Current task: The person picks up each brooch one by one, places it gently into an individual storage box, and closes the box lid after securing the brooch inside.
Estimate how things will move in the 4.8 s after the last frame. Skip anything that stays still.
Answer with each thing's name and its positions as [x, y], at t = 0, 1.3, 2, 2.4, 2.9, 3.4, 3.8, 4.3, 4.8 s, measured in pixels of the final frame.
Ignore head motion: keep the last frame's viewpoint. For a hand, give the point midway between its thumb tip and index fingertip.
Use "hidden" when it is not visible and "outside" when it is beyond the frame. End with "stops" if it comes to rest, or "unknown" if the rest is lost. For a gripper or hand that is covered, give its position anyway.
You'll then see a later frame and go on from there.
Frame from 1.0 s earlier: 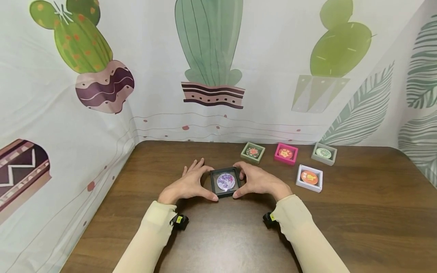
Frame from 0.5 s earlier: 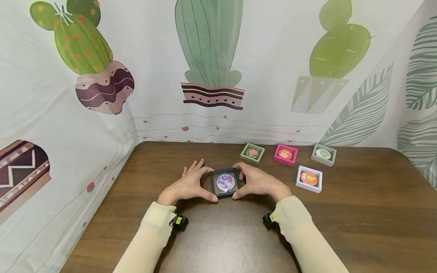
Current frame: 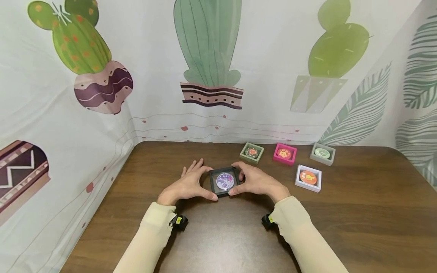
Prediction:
black square box with purple brooch: [224, 181] [237, 182] [254, 183] [259, 181] [262, 179] stops
left hand: [211, 183] [223, 181] [239, 181] [244, 179] [246, 177] stops
right hand: [225, 178] [239, 180] [255, 181] [261, 180] [263, 177] stops

